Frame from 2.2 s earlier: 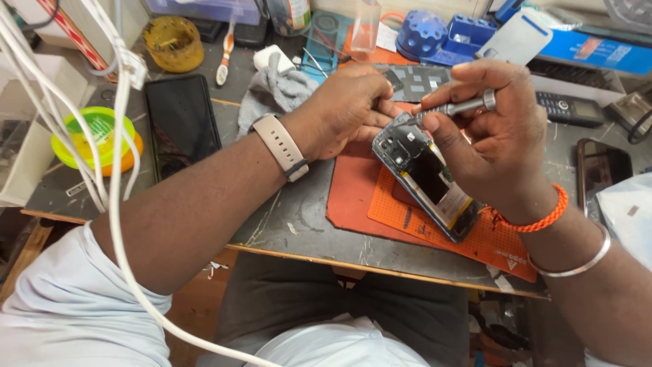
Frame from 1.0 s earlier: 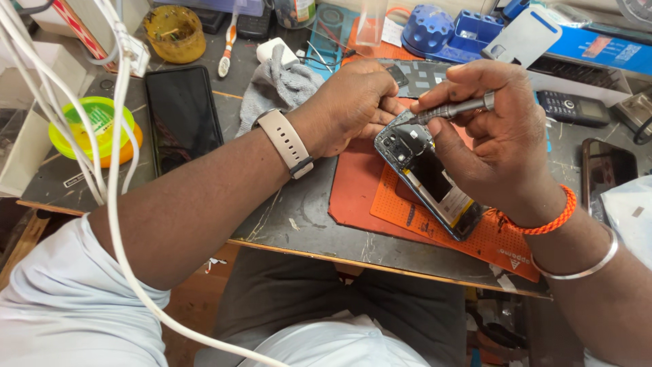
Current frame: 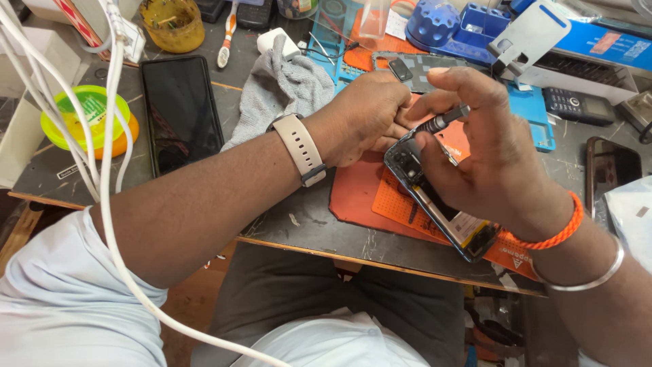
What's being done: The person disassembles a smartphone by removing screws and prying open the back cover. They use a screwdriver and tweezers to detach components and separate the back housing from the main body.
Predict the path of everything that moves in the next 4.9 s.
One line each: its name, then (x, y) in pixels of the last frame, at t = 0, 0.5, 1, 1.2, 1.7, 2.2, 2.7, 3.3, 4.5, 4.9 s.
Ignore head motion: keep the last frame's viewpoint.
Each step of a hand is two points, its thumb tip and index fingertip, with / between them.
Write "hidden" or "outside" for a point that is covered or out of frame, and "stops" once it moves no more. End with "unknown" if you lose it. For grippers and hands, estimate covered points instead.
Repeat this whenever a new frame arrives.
silver precision screwdriver: (436, 123) (447, 117) (435, 123) (434, 124) (442, 120) (446, 125) (454, 123) (439, 131) (415, 133) (413, 132)
left hand: (407, 100)/(415, 104) (407, 98)/(413, 99) (409, 92)/(413, 101) (416, 88)/(421, 95) (414, 71)/(418, 94) (418, 70)/(422, 96) (419, 69)/(423, 100) (417, 66)/(424, 104) (412, 125)/(418, 122) (416, 131)/(408, 122)
right hand: (420, 141)/(444, 80) (425, 117)/(456, 64) (416, 142)/(452, 77) (422, 135)/(439, 73) (434, 124)/(452, 70) (421, 144)/(457, 78) (443, 135)/(459, 76) (426, 144)/(438, 90) (403, 149)/(422, 87) (408, 138)/(421, 78)

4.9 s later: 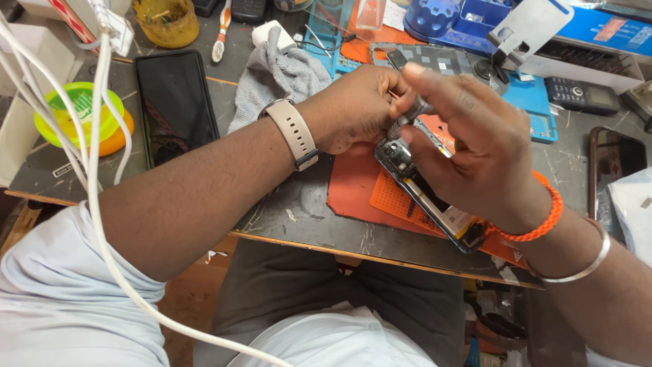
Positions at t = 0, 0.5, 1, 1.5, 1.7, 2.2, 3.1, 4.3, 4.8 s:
silver precision screwdriver: (406, 119) (405, 119) (410, 118) (421, 121) (415, 125) (416, 129) (476, 77) (424, 135) (422, 136)
left hand: (411, 120)/(403, 111) (417, 103)/(413, 113) (406, 126)/(402, 115) (412, 129)/(423, 118) (407, 127)/(423, 113) (414, 124)/(436, 101) (415, 118)/(420, 106) (420, 123)/(419, 112) (411, 124)/(421, 110)
right hand: (402, 126)/(412, 62) (400, 124)/(416, 56) (401, 131)/(421, 59) (401, 126)/(418, 59) (390, 147)/(423, 73) (397, 150)/(427, 86) (457, 86)/(501, 31) (413, 147)/(419, 89) (415, 148)/(415, 89)

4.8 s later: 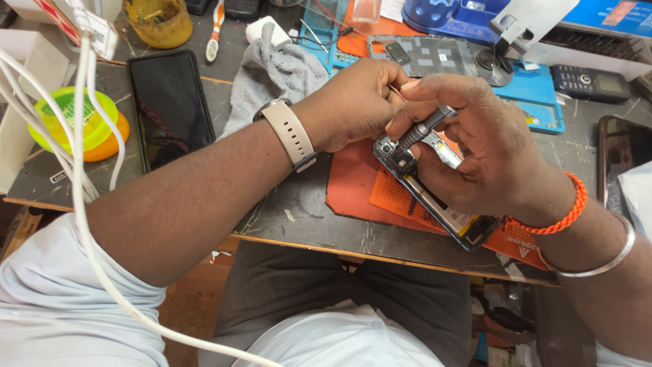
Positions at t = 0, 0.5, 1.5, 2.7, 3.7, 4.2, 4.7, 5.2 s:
silver precision screwdriver: (420, 131) (412, 142) (397, 145) (401, 137) (428, 117) (423, 120) (423, 123) (421, 129)
left hand: (409, 118)/(419, 103) (405, 132)/(412, 106) (414, 113)/(417, 104) (406, 113)/(412, 109) (413, 120)/(421, 104) (411, 131)/(420, 115) (410, 130)/(420, 118) (410, 129)/(411, 126)
right hand: (413, 143)/(410, 82) (399, 165)/(389, 106) (394, 169)/(383, 116) (408, 148)/(393, 81) (423, 136)/(432, 63) (418, 136)/(424, 71) (420, 136)/(421, 69) (416, 134)/(412, 70)

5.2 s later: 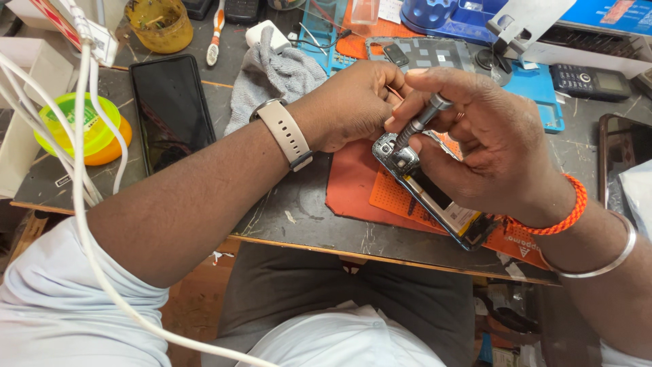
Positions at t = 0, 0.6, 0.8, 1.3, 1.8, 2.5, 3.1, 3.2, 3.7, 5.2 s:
smartphone with back cover removed: (435, 190) (435, 187) (435, 186) (439, 181) (442, 182) (446, 176) (446, 101) (438, 95) (421, 92) (461, 69)
silver precision screwdriver: (416, 125) (410, 134) (403, 135) (471, 62) (478, 51) (480, 72) (516, 88) (504, 94) (468, 127) (442, 149)
left hand: (407, 127)/(408, 123) (409, 120)/(412, 103) (409, 119)/(409, 109) (405, 109)/(418, 99) (413, 100)/(415, 108) (413, 108)/(430, 54) (442, 93)/(451, 85) (443, 95)/(452, 90) (421, 82)/(437, 67) (428, 95)/(438, 65)
right hand: (412, 131)/(405, 67) (389, 148)/(396, 82) (392, 165)/(403, 83) (462, 78)/(497, 13) (466, 68)/(506, 17) (434, 97)/(433, 82) (484, 53)/(472, 57) (517, 30)/(488, 50) (469, 63)/(472, 53) (458, 85)/(496, 73)

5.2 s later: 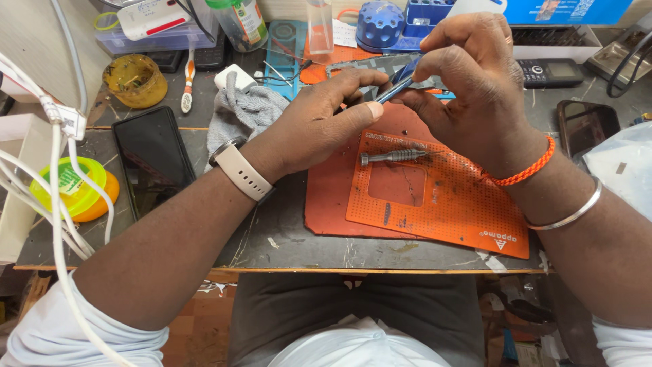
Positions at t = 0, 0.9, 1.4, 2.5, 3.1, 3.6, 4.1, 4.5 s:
smartphone with back cover removed: (399, 84) (405, 91) (403, 96) (405, 83) (409, 86) (399, 83) (390, 78) (387, 77)
left hand: (374, 110)/(382, 81) (374, 116)/(386, 87) (370, 110)/(391, 96) (374, 109)/(384, 85) (362, 100)/(384, 96) (355, 81)/(383, 94) (344, 63)/(385, 83) (338, 57)/(384, 80)
right hand: (400, 97)/(428, 83) (399, 109)/(444, 79) (401, 119)/(461, 74) (412, 89)/(458, 64) (409, 100)/(464, 66) (422, 85)/(477, 59) (426, 68)/(456, 46) (429, 74)/(457, 66)

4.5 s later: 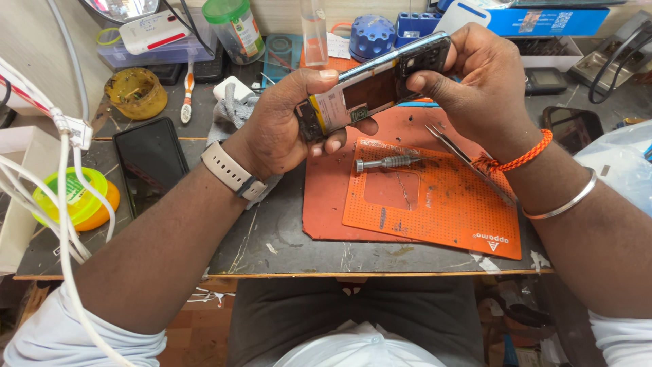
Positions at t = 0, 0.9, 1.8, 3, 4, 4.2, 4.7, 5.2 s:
smartphone with back cover removed: (374, 87) (367, 74) (363, 81) (334, 110) (340, 121) (340, 123) (337, 129) (322, 111)
left hand: (325, 70)/(371, 90) (314, 59)/(370, 73) (310, 64)/(327, 73) (342, 72)/(345, 100) (351, 87)/(351, 110) (354, 89)/(352, 109) (360, 106)/(347, 81) (337, 93)/(306, 72)
right hand: (414, 82)/(441, 74) (414, 69)/(434, 64) (458, 42)/(412, 45) (345, 161)/(363, 144) (347, 159)/(358, 163) (347, 164)/(356, 166) (347, 191)/(347, 185) (352, 165)/(356, 158)

